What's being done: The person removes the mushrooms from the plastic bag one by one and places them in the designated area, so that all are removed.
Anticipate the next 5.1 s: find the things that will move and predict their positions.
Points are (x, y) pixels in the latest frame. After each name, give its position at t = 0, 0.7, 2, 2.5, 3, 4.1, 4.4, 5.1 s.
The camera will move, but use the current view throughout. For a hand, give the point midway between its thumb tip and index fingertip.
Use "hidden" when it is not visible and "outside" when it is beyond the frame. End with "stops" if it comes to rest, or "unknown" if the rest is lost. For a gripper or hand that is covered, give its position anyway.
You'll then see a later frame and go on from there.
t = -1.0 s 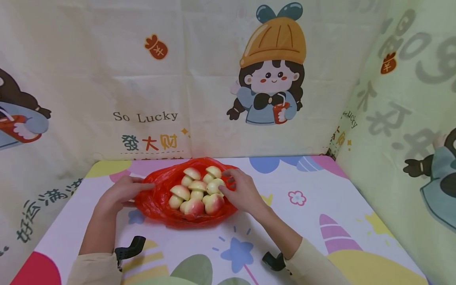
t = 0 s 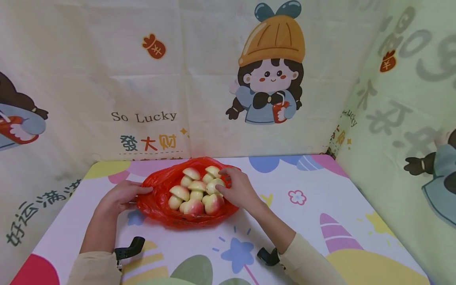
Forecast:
cream mushroom with pink cap: (215, 187) (216, 187) (216, 187) (216, 188) (216, 185) (220, 178) (223, 173) (236, 160)
right hand: (216, 181) (216, 187) (215, 191) (215, 191) (215, 188) (218, 182) (223, 177) (235, 162)

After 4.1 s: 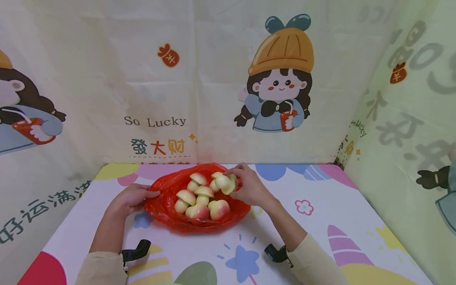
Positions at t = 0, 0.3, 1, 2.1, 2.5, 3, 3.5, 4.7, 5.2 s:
cream mushroom with pink cap: (227, 184) (230, 179) (243, 166) (261, 165) (264, 166) (265, 170) (267, 173) (265, 175) (263, 175)
right hand: (225, 187) (230, 182) (243, 168) (262, 167) (264, 169) (267, 172) (269, 176) (266, 176) (265, 175)

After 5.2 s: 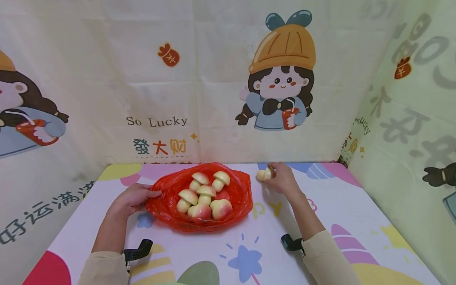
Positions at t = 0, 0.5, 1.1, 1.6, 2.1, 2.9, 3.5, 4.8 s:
right hand: (267, 174) (266, 173) (264, 175) (263, 175) (262, 165) (240, 170) (220, 199) (216, 213)

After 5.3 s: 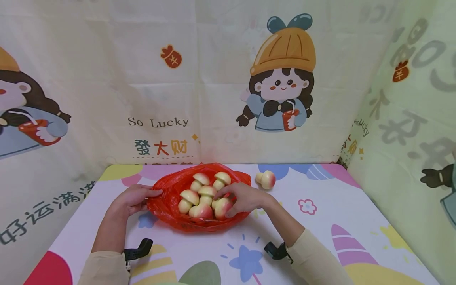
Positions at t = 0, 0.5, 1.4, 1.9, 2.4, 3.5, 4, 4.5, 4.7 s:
cream mushroom with pink cap: (222, 208) (225, 203) (232, 192) (242, 181) (255, 171) (279, 169) (284, 171) (286, 176) (286, 178)
right hand: (219, 209) (221, 205) (228, 193) (239, 182) (252, 172) (276, 168) (281, 169) (284, 175) (284, 177)

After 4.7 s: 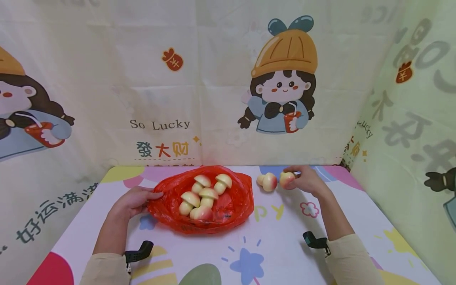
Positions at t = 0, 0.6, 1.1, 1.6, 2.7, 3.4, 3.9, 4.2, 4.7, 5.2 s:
right hand: (285, 179) (283, 183) (283, 182) (283, 183) (281, 171) (269, 166) (256, 171) (248, 176) (239, 180) (228, 187)

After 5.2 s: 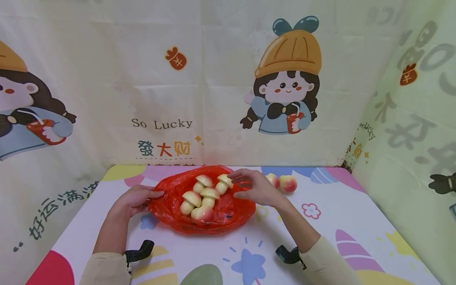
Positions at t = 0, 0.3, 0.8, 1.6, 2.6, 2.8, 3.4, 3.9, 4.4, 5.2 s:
cream mushroom with pink cap: (203, 215) (203, 215) (203, 215) (203, 215) (201, 216) (201, 216) (202, 216) (202, 215) (204, 212) (208, 203)
right hand: (230, 187) (223, 192) (212, 201) (201, 214) (197, 221) (197, 222) (197, 222) (199, 220) (200, 216) (205, 207)

